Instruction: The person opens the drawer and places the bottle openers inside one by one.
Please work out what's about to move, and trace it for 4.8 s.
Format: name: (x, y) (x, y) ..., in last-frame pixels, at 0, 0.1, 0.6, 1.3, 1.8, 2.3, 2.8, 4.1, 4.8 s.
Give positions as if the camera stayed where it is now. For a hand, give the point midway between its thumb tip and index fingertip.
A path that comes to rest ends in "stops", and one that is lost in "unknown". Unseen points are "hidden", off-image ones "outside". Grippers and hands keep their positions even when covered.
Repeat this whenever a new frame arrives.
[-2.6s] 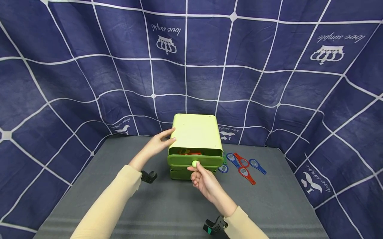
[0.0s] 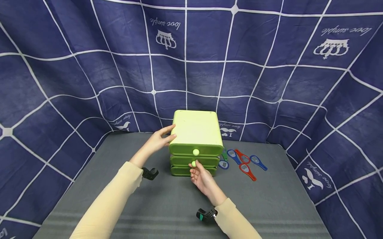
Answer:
green middle drawer with round knob: (194, 161) (195, 161) (194, 163) (194, 170) (194, 175) stops
right hand: (190, 164) (189, 164) (189, 167) (188, 182) (187, 192) (186, 198) (187, 199) (247, 165) (244, 171)

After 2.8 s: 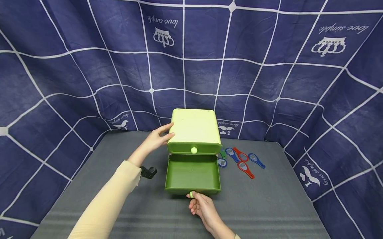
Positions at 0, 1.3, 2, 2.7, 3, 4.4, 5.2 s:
red bottle opener: (245, 169) (245, 169) (243, 167) (239, 162) (227, 158) (191, 182) (191, 183)
right hand: (186, 197) (245, 163) (242, 169) (237, 162) (225, 158) (189, 180) (225, 156)

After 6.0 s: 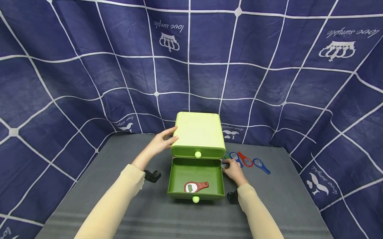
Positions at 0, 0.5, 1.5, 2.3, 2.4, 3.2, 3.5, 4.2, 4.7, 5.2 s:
blue bottle opener: (225, 166) (225, 167) (229, 173) (226, 169) (222, 169) (190, 179) stops
right hand: (223, 167) (224, 169) (228, 178) (223, 174) (220, 174) (188, 184) (188, 184) (203, 171) (233, 158) (239, 157)

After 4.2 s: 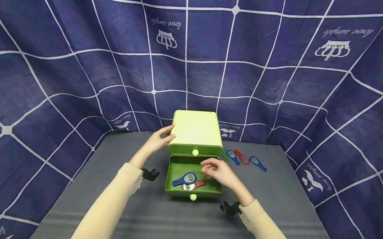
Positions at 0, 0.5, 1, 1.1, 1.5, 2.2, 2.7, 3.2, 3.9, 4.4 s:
blue bottle opener: (233, 156) (233, 156) (233, 156) (233, 156) (232, 156) (232, 156) (232, 156) (233, 159) (235, 164) (213, 167)
right hand: (200, 169) (230, 156) (236, 155) (236, 158) (236, 161) (236, 163) (236, 164) (238, 167) (242, 171) (222, 174)

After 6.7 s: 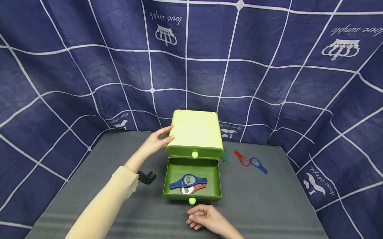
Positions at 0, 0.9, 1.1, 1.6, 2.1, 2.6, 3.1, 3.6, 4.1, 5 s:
green middle drawer with round knob: (193, 181) (192, 179) (192, 179) (192, 171) (193, 166) stops
right hand: (186, 220) (184, 207) (184, 203) (185, 183) (187, 173) (187, 171) (187, 170) (192, 180) stops

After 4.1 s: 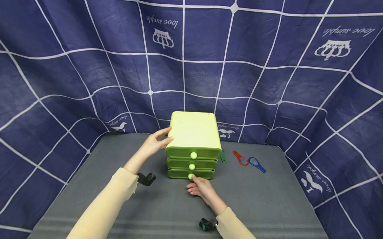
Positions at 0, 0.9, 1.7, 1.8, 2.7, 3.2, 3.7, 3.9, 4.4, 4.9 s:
green bottom drawer with round knob: (191, 174) (191, 175) (190, 184) (190, 185) stops
right hand: (188, 180) (188, 180) (186, 199) (186, 201) (192, 216) (227, 169) (225, 158) (223, 159) (222, 161) (226, 168)

